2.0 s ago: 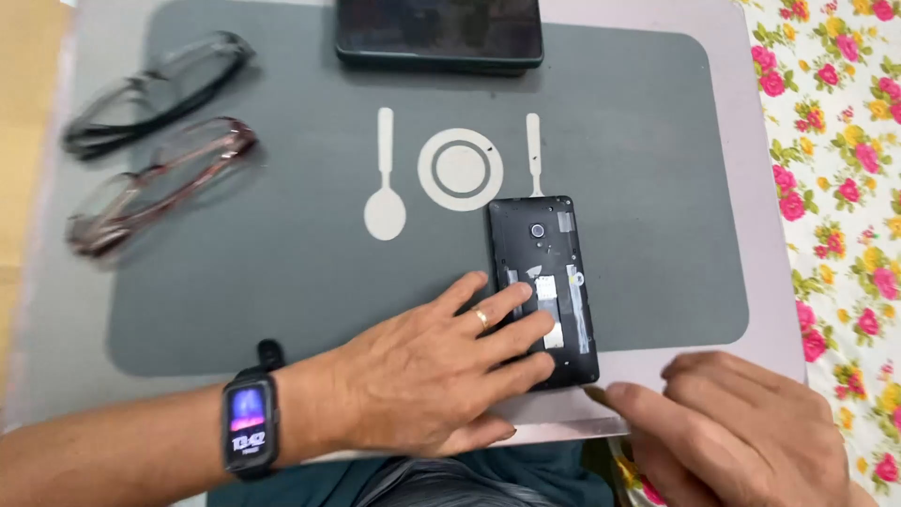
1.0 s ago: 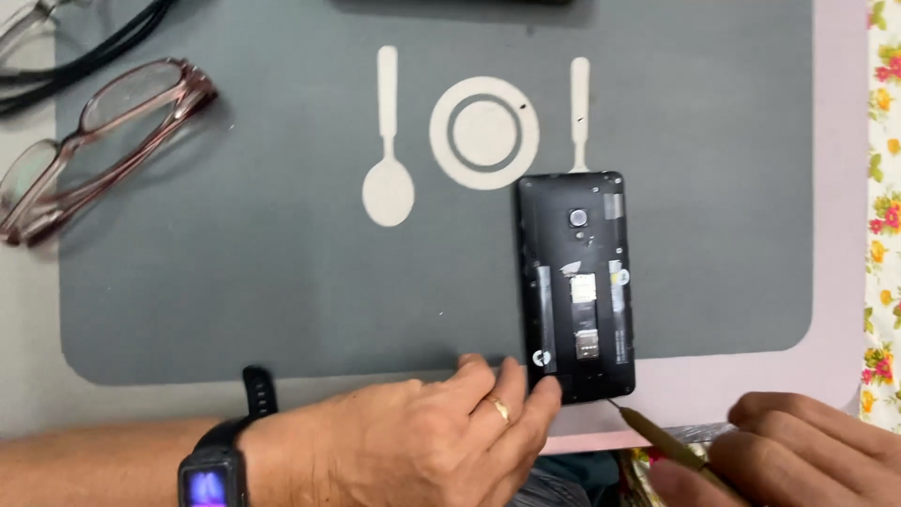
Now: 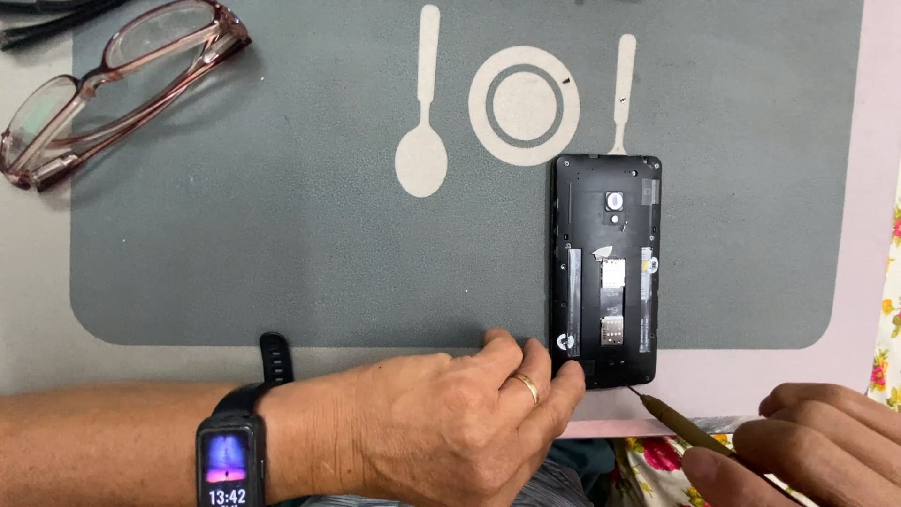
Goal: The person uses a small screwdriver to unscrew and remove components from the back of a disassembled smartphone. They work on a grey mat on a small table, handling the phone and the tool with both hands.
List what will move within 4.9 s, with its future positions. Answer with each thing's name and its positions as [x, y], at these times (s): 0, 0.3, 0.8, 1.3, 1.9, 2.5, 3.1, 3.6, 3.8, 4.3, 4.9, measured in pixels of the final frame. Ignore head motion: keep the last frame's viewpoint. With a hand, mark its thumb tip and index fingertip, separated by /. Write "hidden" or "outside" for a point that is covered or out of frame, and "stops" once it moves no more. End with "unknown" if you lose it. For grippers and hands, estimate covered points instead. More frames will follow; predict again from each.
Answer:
small gold precision screwdriver: [693, 432] [694, 431] [695, 425] [698, 285] [702, 76] [695, 73] [789, 276] [709, 294] [703, 294] [679, 299] [706, 272]
tiny black screw: [566, 79] [566, 79] [566, 79] [566, 79] [566, 79] [574, 76] hidden hidden hidden [570, 285] [573, 276]
left hand: [546, 448]/[557, 388] [540, 441]/[548, 387] [544, 436]/[540, 392] [542, 435]/[545, 392] [533, 408]/[573, 372] [533, 407]/[564, 375] [554, 448]/[573, 414] [558, 454]/[555, 418] stops
right hand: [687, 464]/[693, 459] [686, 490]/[695, 456] [697, 479]/[702, 450] outside [708, 54]/[737, 13] [697, 53]/[728, 5] [763, 274]/[829, 222] [691, 293]/[723, 249] [685, 296]/[720, 251] [666, 299]/[681, 268] [706, 246]/[729, 219]

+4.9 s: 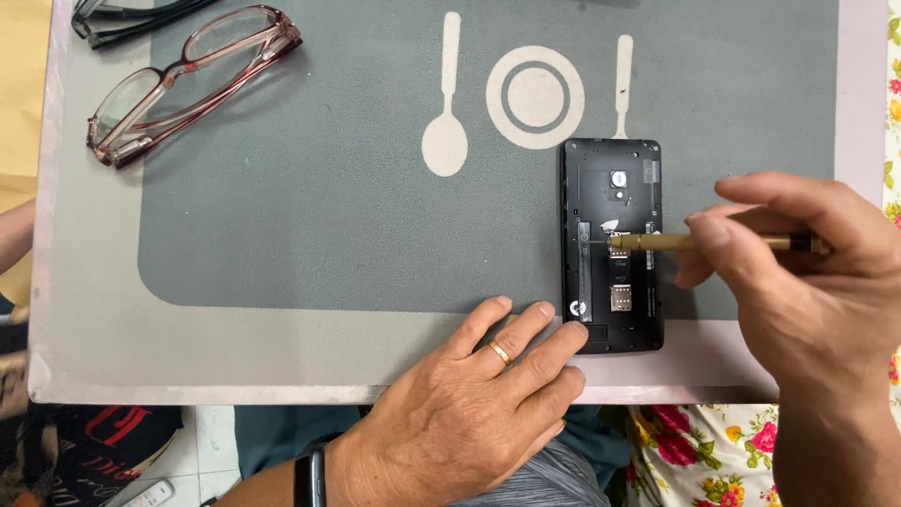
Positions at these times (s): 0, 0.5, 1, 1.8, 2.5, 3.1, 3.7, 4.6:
small gold precision screwdriver: [704, 242] [709, 238] [703, 251] [677, 262] [694, 261] [688, 259] [682, 265] [729, 219]
left hand: [573, 401]/[567, 375] [573, 399]/[565, 376] [575, 403]/[565, 378] [572, 402]/[562, 380] [571, 405]/[563, 378] [574, 402]/[562, 378] [571, 405]/[564, 376] [540, 433]/[564, 366]
right hand: [702, 218]/[722, 192] [711, 200]/[725, 181] [700, 243]/[736, 191] [681, 259]/[694, 214] [703, 231]/[725, 197] [704, 243]/[728, 207] [705, 256]/[718, 230] [744, 231]/[738, 207]

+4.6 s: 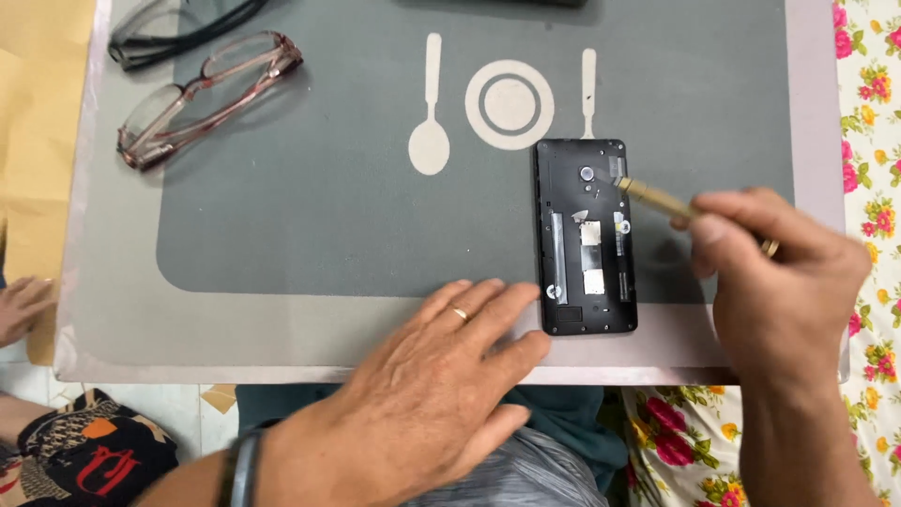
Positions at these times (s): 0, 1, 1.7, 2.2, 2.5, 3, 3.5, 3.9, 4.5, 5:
small gold precision screwdriver: [687, 213] [652, 75] [585, 85] [576, 88] [577, 87] [625, 122] [671, 279] [643, 279] [627, 286] [624, 288]
tiny black screw: hidden hidden [487, 110] [487, 110] [489, 109] [509, 120] [585, 237] [566, 233] [551, 236] [553, 238]
left hand: [520, 413]/[539, 347] [502, 104]/[470, 135] [450, 107]/[431, 140] [462, 114]/[434, 135] [462, 114]/[434, 134] [462, 126]/[442, 128] [458, 123]/[433, 139] stops
right hand: [701, 223]/[693, 201] [663, 52]/[648, 40] [574, 69]/[565, 81] [581, 62]/[584, 81] [582, 59]/[587, 81] [627, 105]/[638, 117] [658, 280]/[678, 278] [633, 282]/[645, 268] [619, 284]/[626, 284] [615, 283]/[619, 284]

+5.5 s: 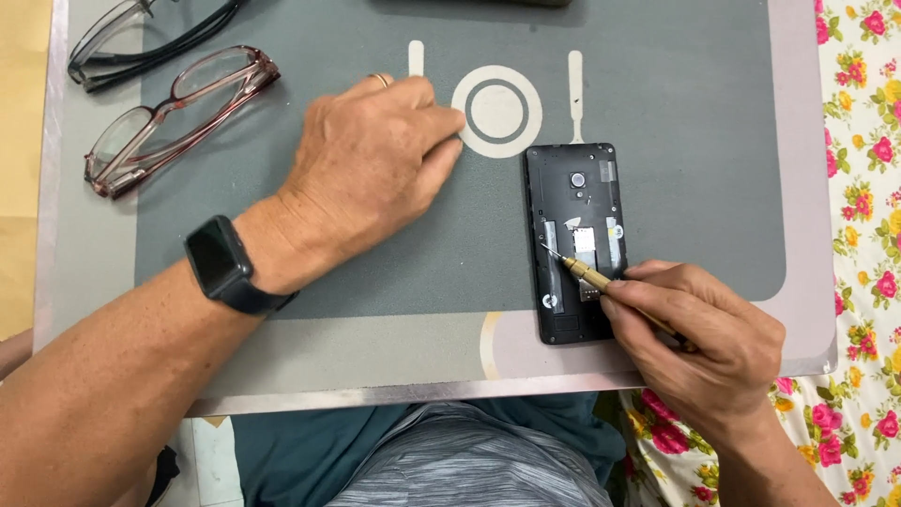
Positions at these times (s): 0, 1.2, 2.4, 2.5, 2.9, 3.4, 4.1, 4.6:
small gold precision screwdriver: [617, 293] [622, 281] [621, 282] [621, 283] [622, 286] [618, 283] [616, 278] [559, 240]
left hand: [452, 140]/[432, 148] [481, 175]/[465, 178] [489, 180]/[472, 184] [489, 185]/[475, 185] [511, 225]/[529, 201] [518, 241]/[502, 233] [524, 242]/[503, 233] [115, 412]/[170, 389]
right hand: [607, 294]/[611, 286] [630, 276]/[627, 279] [617, 278]/[623, 289] [617, 279]/[623, 290] [616, 283]/[619, 288] [614, 300]/[621, 297] [615, 299]/[617, 290] [564, 252]/[617, 272]

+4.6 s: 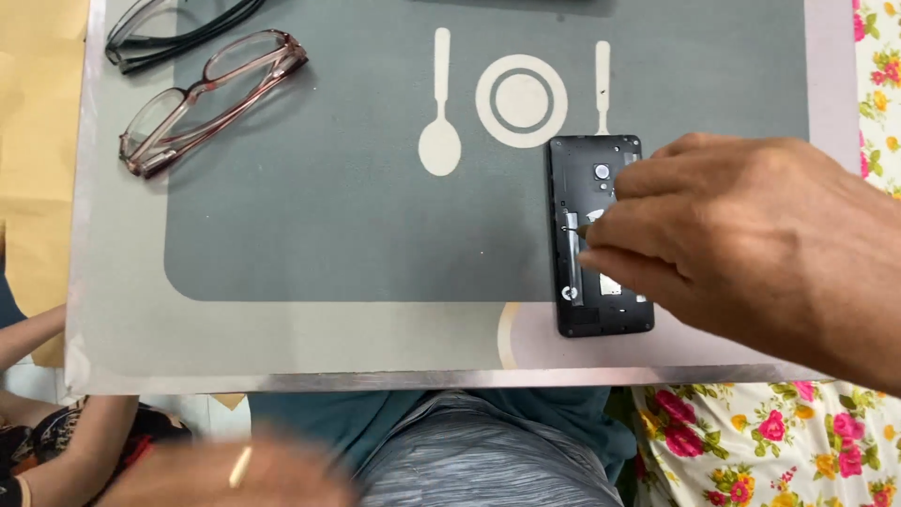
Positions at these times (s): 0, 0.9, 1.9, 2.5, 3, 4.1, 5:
small gold precision screwdriver: [588, 232] [629, 199] [629, 184] [620, 188] [613, 178] [600, 207] [581, 208]
left hand: [144, 388]/[196, 367] [186, 362]/[206, 353] [245, 386]/[231, 360] [582, 393]/[608, 342] [543, 352]/[619, 334] [547, 360]/[619, 346] [552, 360]/[611, 332]
right hand: [593, 244]/[647, 266] [608, 203]/[582, 148] [603, 188]/[587, 124] [608, 184]/[561, 112] [598, 148]/[603, 85] [616, 194]/[539, 123] [597, 181]/[557, 121]

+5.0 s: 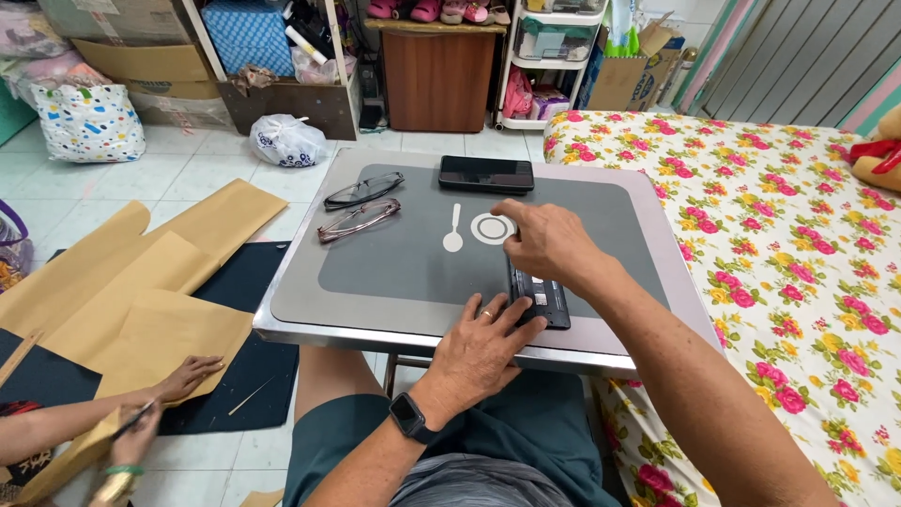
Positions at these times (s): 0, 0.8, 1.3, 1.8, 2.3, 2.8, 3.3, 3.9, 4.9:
right hand: [512, 236]/[496, 219] [508, 233]/[496, 226] [507, 226]/[494, 216] [511, 235]/[494, 219] [512, 233]/[492, 219] [515, 232]/[500, 219] [504, 229]/[500, 197] [513, 225]/[505, 214] [513, 229]/[505, 212]

